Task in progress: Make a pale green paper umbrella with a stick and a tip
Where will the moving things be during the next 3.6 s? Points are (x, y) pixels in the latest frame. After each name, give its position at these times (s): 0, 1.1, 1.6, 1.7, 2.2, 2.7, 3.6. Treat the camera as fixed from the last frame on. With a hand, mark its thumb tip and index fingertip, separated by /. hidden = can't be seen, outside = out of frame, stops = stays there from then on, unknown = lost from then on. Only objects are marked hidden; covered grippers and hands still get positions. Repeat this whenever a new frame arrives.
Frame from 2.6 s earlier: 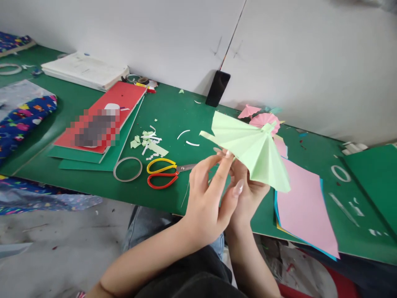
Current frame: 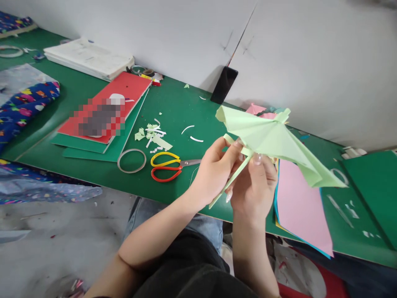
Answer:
pale green paper umbrella with stick: (271, 143) (264, 140) (270, 137) (268, 133) (267, 141) (264, 144) (260, 133)
left hand: (248, 142)/(238, 157) (240, 172)/(236, 163) (240, 166)/(251, 158) (238, 163)/(244, 170) (230, 164)/(241, 170) (226, 162)/(233, 169) (216, 165)/(236, 144)

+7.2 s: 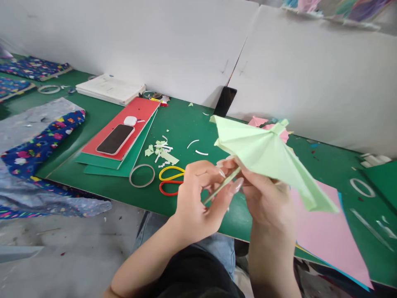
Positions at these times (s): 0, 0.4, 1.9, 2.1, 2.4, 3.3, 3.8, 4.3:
pale green paper umbrella with stick: (268, 156) (262, 160) (250, 147) (257, 150) (258, 146) (248, 145) (239, 140) (237, 136)
left hand: (233, 187)/(222, 175) (233, 161)/(231, 175) (229, 181)/(230, 195) (229, 182)/(234, 197) (229, 186)/(232, 208) (217, 176)/(221, 193) (219, 174)/(218, 191) (218, 178)/(223, 185)

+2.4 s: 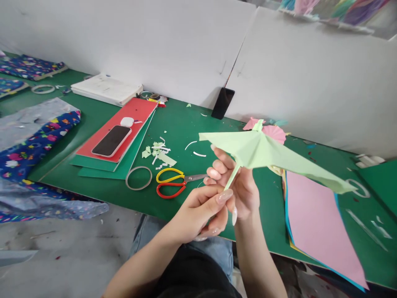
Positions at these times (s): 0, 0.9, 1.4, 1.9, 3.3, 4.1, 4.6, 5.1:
pale green paper umbrella with stick: (256, 151) (246, 150) (237, 144) (235, 140) (243, 135) (242, 136) (241, 137) (238, 136)
left hand: (226, 192)/(229, 214) (214, 181)/(219, 198) (217, 178)/(215, 196) (215, 182)/(220, 189) (217, 172)/(219, 169) (217, 165)/(224, 170) (212, 164)/(219, 163) (216, 164)/(220, 162)
right hand: (247, 161)/(213, 156) (244, 169)/(239, 167) (224, 173)/(219, 162) (241, 161)/(235, 157) (238, 161)/(234, 152) (233, 159)/(231, 150) (232, 164)/(225, 148) (234, 161)/(225, 147)

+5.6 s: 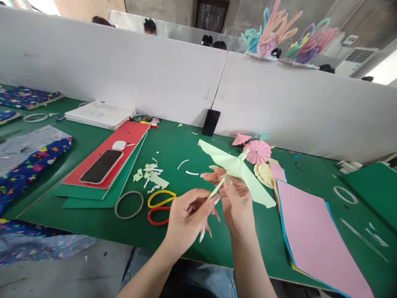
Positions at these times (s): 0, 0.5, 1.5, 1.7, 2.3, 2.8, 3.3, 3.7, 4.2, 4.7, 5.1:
pale green paper umbrella with stick: (234, 169) (237, 170) (229, 182) (226, 183) (226, 181) (226, 199) (217, 234) (212, 233) (206, 223) (204, 224) (210, 225)
left hand: (216, 199)/(218, 203) (209, 197)/(218, 194) (212, 194)/(210, 217) (211, 194)/(210, 217) (211, 206)/(216, 224) (149, 164)/(159, 179) (212, 218)/(197, 217) (202, 212)/(186, 213) (191, 201)/(178, 202) (193, 201)/(178, 204) (200, 203)/(186, 207)

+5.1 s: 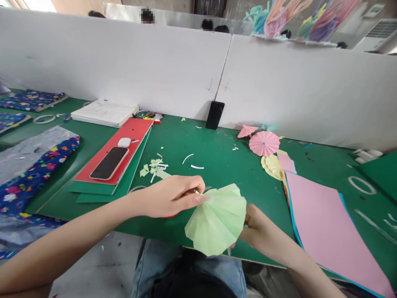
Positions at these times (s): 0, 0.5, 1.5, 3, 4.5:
pale green paper umbrella with stick: (217, 218) (219, 222) (219, 224) (212, 215) (234, 165)
left hand: (206, 195)/(193, 200) (207, 208)/(194, 211) (207, 207)/(195, 214) (209, 196)/(197, 207) (227, 203)/(227, 208)
right hand: (228, 231)/(224, 243) (234, 233)/(231, 250) (230, 233)/(223, 243) (223, 223)/(222, 227) (231, 169)/(227, 174)

